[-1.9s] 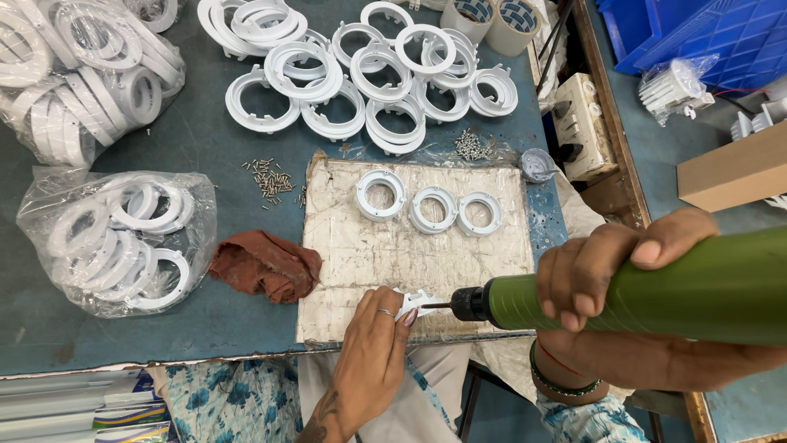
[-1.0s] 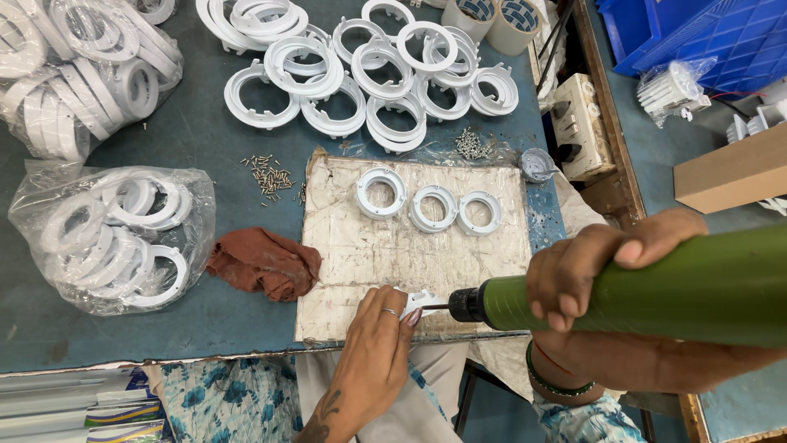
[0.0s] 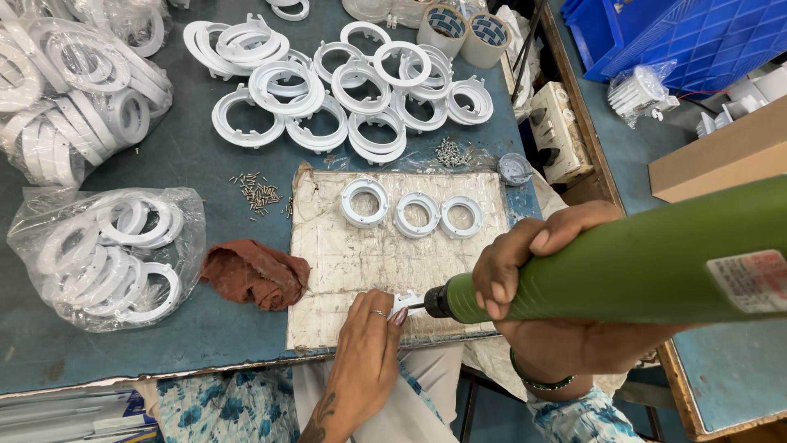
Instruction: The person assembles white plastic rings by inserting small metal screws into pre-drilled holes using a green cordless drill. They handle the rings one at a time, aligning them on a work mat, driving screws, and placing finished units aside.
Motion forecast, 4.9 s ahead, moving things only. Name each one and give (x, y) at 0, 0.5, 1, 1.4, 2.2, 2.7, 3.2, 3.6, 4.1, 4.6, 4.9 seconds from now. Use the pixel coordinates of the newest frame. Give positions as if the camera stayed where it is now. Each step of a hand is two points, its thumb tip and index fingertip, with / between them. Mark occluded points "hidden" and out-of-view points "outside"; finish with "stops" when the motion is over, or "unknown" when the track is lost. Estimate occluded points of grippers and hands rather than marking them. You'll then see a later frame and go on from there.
green electric screwdriver: (646, 265) (638, 271) (638, 269) (640, 260) (640, 256) (632, 246) (627, 235) (626, 235) (624, 222) (638, 212) (632, 215)
left hand: (395, 316)/(392, 309) (391, 320)/(391, 314) (399, 315)/(398, 309) (400, 311)/(398, 308) (390, 306)/(387, 307) (390, 307)/(389, 305) (388, 311)/(387, 306) (386, 307)/(386, 304) (386, 306)/(385, 303) (386, 298)/(384, 303) (391, 304)/(391, 303)
right hand: (729, 284)/(549, 246) (679, 319)/(546, 259) (709, 321)/(544, 250) (724, 296)/(549, 242) (700, 300)/(554, 241) (695, 295)/(549, 242) (688, 271)/(551, 235) (692, 281)/(551, 238) (687, 273)/(542, 221) (692, 259)/(539, 212) (704, 257)/(547, 211)

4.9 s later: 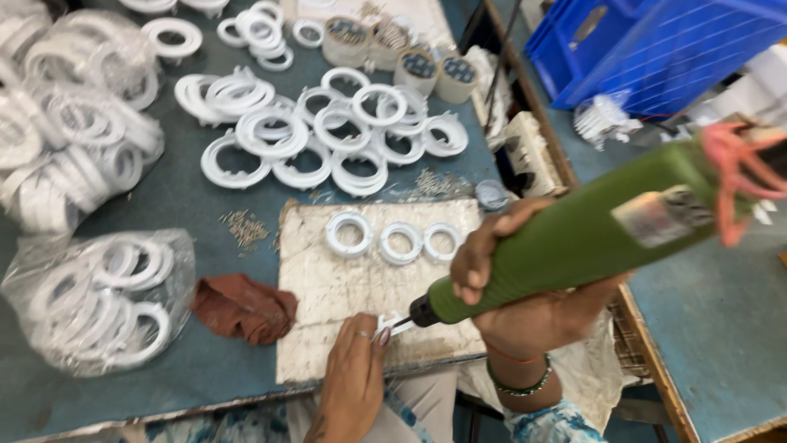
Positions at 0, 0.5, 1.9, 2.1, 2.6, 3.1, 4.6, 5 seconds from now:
green electric screwdriver: (578, 235) (584, 239) (610, 244) (614, 243) (619, 246) (614, 245) (616, 239) (628, 260)
white plastic ring assembly: (389, 325) (389, 320) (437, 316) stops
left hand: (377, 333)/(377, 332) (377, 333)/(377, 329) (427, 328)/(427, 317) stops
right hand: (643, 270)/(507, 235) (658, 267)/(519, 240) (675, 278)/(547, 246) (679, 275)/(547, 246) (678, 278)/(546, 244) (713, 275)/(548, 236) (682, 274)/(550, 240) (692, 287)/(560, 249)

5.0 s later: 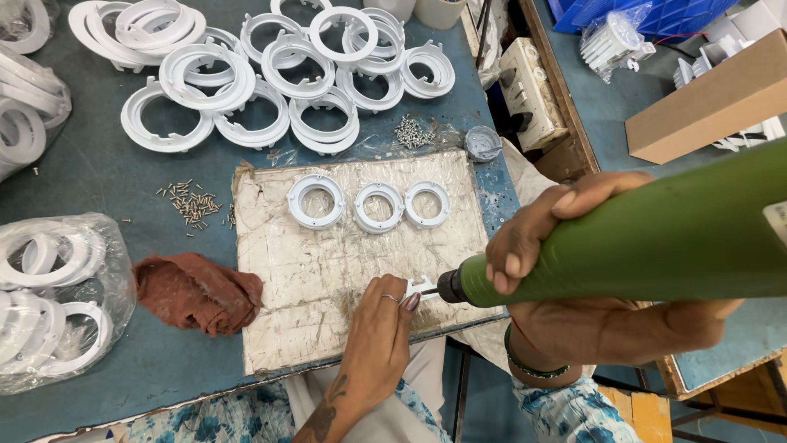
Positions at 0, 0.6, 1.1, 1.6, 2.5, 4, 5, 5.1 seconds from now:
green electric screwdriver: (658, 240) (692, 236) (632, 110) stops
white plastic ring assembly: (416, 290) (414, 291) (402, 306) (398, 327) (386, 334) (368, 314) (388, 314) (386, 318)
left hand: (407, 301)/(407, 296) (409, 311)/(405, 290) (410, 351)/(410, 319) (391, 384)/(405, 361) (364, 325)/(361, 283) (350, 311)/(348, 275) (379, 358)/(374, 325) (384, 352)/(366, 317)
right hand: (751, 285)/(570, 229) outside/(658, 202) (544, 336)/(572, 286) (418, 318)/(403, 286) (407, 319)/(399, 279) (388, 314)/(380, 282) (400, 348)/(395, 300) (402, 349)/(393, 299)

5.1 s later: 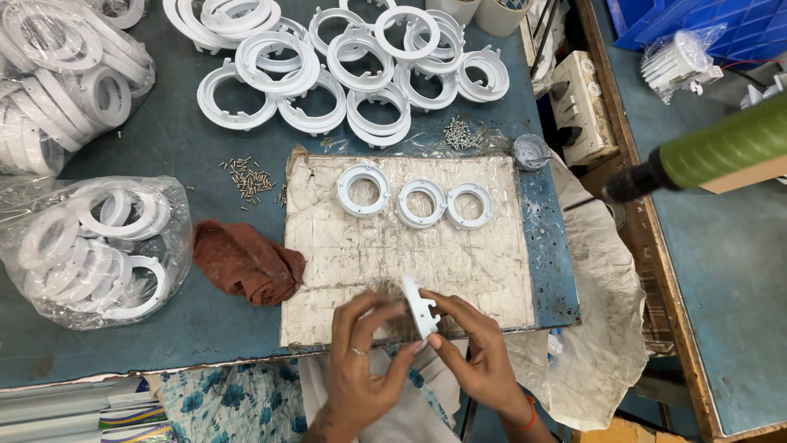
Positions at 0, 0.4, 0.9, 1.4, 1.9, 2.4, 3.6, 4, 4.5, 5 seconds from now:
green electric screwdriver: (726, 148) (726, 148) (726, 148) (726, 148) (726, 148) (726, 148) (726, 148) outside outside outside
white plastic ring assembly: (419, 308) (420, 323) (418, 318) (417, 316) (417, 321) (422, 326) (436, 302) (436, 281) (441, 279) (441, 288)
left hand: (415, 339)/(401, 304) (430, 339)/(414, 304) (421, 331)/(410, 315) (415, 328)/(406, 317) (424, 334)/(408, 315) (430, 343)/(414, 318) (426, 309)/(436, 286) (444, 287)/(439, 273) (456, 289)/(449, 270) (458, 297)/(454, 276)
right hand: (431, 340)/(427, 290) (440, 345)/(436, 290) (442, 327)/(437, 309) (439, 322)/(439, 306) (433, 332)/(434, 311) (440, 344)/(433, 327) (517, 269)/(528, 248) outside outside outside/(723, 213)

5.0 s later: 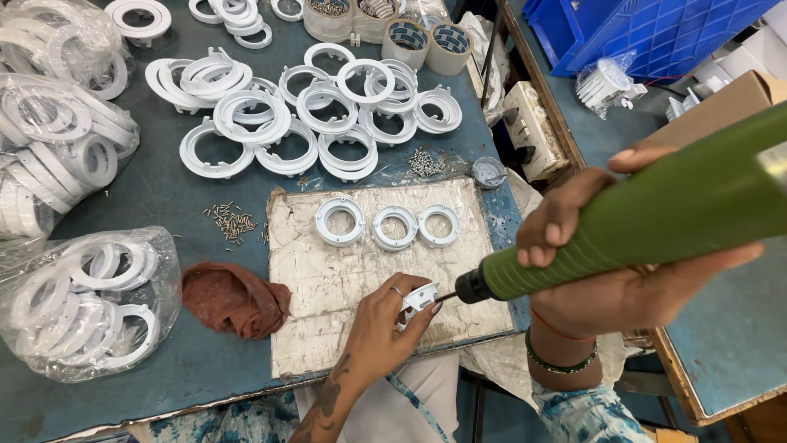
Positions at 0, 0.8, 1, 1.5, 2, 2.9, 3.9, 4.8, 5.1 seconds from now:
green electric screwdriver: (664, 207) (618, 198) (616, 194) (615, 194) (661, 217) (660, 160) stops
white plastic ring assembly: (418, 302) (423, 307) (423, 308) (423, 309) (424, 310) (427, 309) (399, 318) (414, 330) (403, 327)
left hand: (434, 307)/(428, 289) (438, 314)/(433, 292) (438, 316)/(433, 292) (439, 318)/(433, 295) (438, 319)/(432, 299) (431, 329)/(431, 289) (367, 292)/(392, 283) (397, 344)/(387, 290) (384, 341)/(373, 282)
right hand: (771, 259)/(607, 195) (694, 235)/(552, 186) (703, 235)/(553, 188) (718, 243)/(561, 197) (772, 274)/(619, 204) (435, 315)/(438, 303) (409, 307)/(411, 281) (428, 316)/(428, 283) (426, 336)/(415, 317)

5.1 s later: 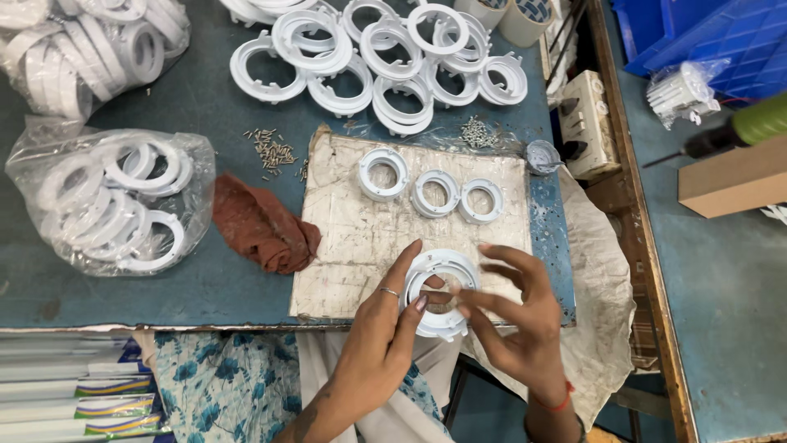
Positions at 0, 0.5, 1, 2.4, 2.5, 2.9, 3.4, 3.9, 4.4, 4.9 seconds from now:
green electric screwdriver: (760, 122) (760, 122) (760, 122) (760, 122) (760, 122) outside outside outside (759, 241) (747, 253)
white plastic ring assembly: (440, 293) (411, 284) (405, 279) (426, 270) (428, 279) (447, 283) (446, 277) (459, 281) stops
left hand: (417, 303)/(417, 241) (399, 280)/(396, 238) (386, 281)/(396, 247) (420, 279)/(429, 262) (433, 284)/(438, 277) (454, 293)/(452, 271) (464, 291)/(456, 269) (475, 293)/(469, 271) stops
right hand: (461, 307)/(458, 286) (423, 318)/(414, 299) (410, 309)/(410, 291) (454, 280)/(450, 249) (458, 286)/(457, 259) outside outside outside/(706, 241) outside/(679, 223) outside/(669, 230)

